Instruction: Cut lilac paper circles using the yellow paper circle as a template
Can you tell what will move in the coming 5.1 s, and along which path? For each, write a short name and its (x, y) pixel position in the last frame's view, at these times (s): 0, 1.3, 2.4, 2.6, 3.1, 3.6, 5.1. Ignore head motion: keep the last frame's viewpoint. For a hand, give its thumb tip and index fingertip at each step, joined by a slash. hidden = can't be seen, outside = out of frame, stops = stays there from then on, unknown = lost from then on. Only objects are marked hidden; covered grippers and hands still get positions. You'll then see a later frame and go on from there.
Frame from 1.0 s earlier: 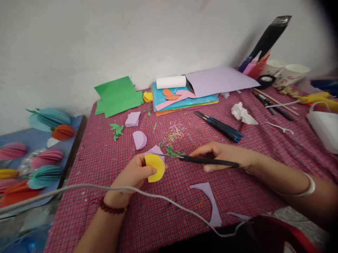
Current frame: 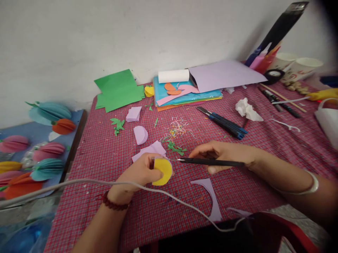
black-handled scissors: (200, 162) (202, 161) (190, 137) (195, 137) (202, 155) (194, 155) (192, 157)
yellow paper semicircle template: (163, 171) (166, 174) hidden hidden (154, 153) (157, 153) (161, 156)
folded lilac paper circle: (170, 170) (173, 172) (154, 160) (155, 161) (162, 160) (165, 159) hidden
left hand: (164, 177)/(171, 173) (167, 182)/(174, 178) (141, 164)/(158, 160) (142, 164)/(159, 161) (160, 157)/(156, 150) (164, 156)/(159, 148) (168, 160)/(165, 151)
right hand: (209, 177)/(189, 164) (211, 176)/(191, 165) (197, 153)/(187, 129) (200, 160)/(189, 127) (208, 174)/(186, 149) (204, 171)/(182, 153) (198, 172)/(180, 156)

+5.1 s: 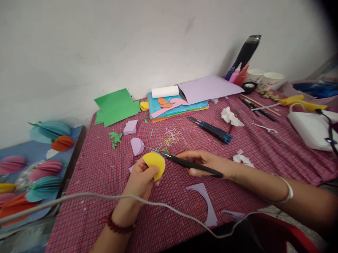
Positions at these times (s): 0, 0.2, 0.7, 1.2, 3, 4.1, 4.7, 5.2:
black-handled scissors: (183, 162) (184, 162) (184, 163) (183, 162) (191, 161) (187, 138) stops
yellow paper semicircle template: (155, 164) (155, 164) (155, 163) (156, 163) (157, 169) (162, 157) (167, 161) (169, 166)
left hand: (162, 167)/(159, 159) (162, 167)/(159, 159) (162, 166)/(158, 159) (162, 166)/(160, 160) (161, 172)/(162, 163) (160, 158)/(160, 157) (163, 163)/(167, 164) (166, 164)/(165, 162)
right hand: (188, 175)/(174, 163) (189, 177)/(174, 162) (188, 177)/(173, 162) (187, 177)/(174, 164) (191, 167)/(179, 155) (166, 157)/(168, 159) (169, 157)/(170, 160) (170, 158)/(171, 162)

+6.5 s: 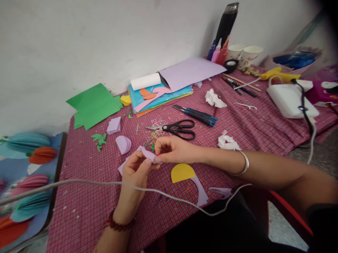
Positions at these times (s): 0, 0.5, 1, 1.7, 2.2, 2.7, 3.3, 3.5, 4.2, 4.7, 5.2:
yellow paper semicircle template: (183, 172) (183, 172) (183, 172) (183, 172) (183, 172) (183, 172) (183, 172) (183, 172) (183, 172) (182, 176) (176, 173)
folded lilac paper circle: (148, 155) (152, 156) (151, 154) (153, 155) (147, 147) (150, 139) (150, 158) (118, 149) (115, 144) stops
left hand: (150, 158)/(150, 155) (153, 158)/(151, 157) (157, 162)/(152, 156) (156, 160)/(152, 157) (142, 156)/(140, 153) (142, 156)/(137, 152) (147, 155)/(147, 156) (120, 152)/(116, 149) (123, 155)/(121, 152) (142, 169)/(142, 159) (142, 167)/(140, 156)
right hand: (153, 164)/(160, 156) (154, 162)/(159, 158) (155, 162)/(158, 158) (155, 160)/(159, 158) (158, 145)/(161, 144) (159, 138)/(161, 135) (157, 161)/(157, 157) (158, 156)/(157, 154) (163, 154)/(161, 156) (180, 171)/(180, 172) (174, 169)/(175, 168)

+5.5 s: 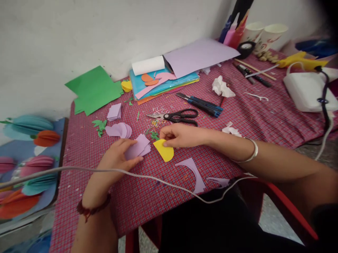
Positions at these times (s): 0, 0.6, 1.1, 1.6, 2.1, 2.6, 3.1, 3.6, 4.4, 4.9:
yellow paper semicircle template: (164, 150) (164, 149) (163, 145) (161, 142) (157, 126) (155, 138) (154, 139) (161, 145) (163, 146) (164, 144)
folded lilac paper circle: (114, 130) (114, 130) (84, 136) (93, 137) (101, 137) (107, 138) stops
stack of lilac paper semicircles: (126, 130) (126, 130) (126, 130) (124, 130) (127, 124) (154, 143) (161, 136) (168, 142) hidden hidden
left hand: (141, 157)/(139, 144) (109, 138)/(104, 122) (90, 141)/(89, 143) (122, 131)/(112, 124) (130, 129)/(124, 126) (151, 149)/(153, 141) (150, 144)/(149, 147) (158, 149)/(155, 152) (159, 148)/(161, 151) (160, 147)/(160, 148)
right hand: (164, 145)/(165, 145) (161, 145)/(168, 146) (168, 149)/(165, 150) (167, 145)/(163, 145) (161, 126)/(165, 128) (162, 137)/(164, 140) (168, 142)/(167, 140) (173, 146)/(174, 146) (170, 146)/(171, 146) (171, 142)/(174, 143)

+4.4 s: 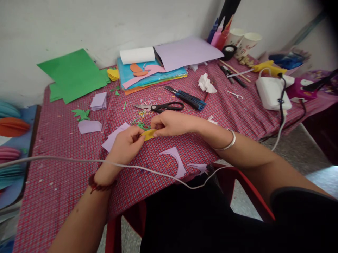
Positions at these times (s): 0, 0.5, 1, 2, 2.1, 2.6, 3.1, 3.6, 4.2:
yellow paper semicircle template: (149, 134) (150, 133) (148, 129) (148, 138) (147, 134) (140, 123) (144, 127) (146, 129) (145, 122)
stack of lilac paper semicircles: hidden hidden (148, 123) (148, 133) (147, 128) hidden hidden hidden hidden
left hand: (145, 137)/(147, 140) (146, 136)/(145, 136) (143, 132)/(142, 129) (143, 142)/(147, 138) (142, 140)/(145, 130) (146, 130)/(144, 133) (146, 133)/(144, 141) (137, 128)/(135, 130) (147, 128)/(140, 133)
right hand: (155, 135)/(157, 135) (157, 131)/(159, 132) (156, 129)/(159, 130) (159, 137)/(160, 138) (159, 138)/(158, 138) (148, 136)/(143, 136) (146, 130)/(148, 125) (145, 128)/(149, 126) (147, 117)/(142, 121)

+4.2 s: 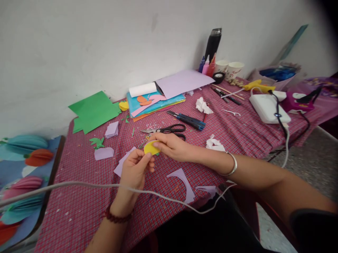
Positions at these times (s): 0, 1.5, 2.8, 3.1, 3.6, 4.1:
left hand: (154, 153)/(148, 158) (147, 152)/(140, 147) (146, 151)/(142, 143) (145, 153)/(142, 142) (142, 152)/(139, 156) (131, 149)/(132, 147)
right hand: (153, 144)/(149, 147) (152, 142)/(151, 152) (153, 142)/(152, 149) (154, 141)/(153, 147) (152, 152)/(158, 159) (150, 151)/(156, 151)

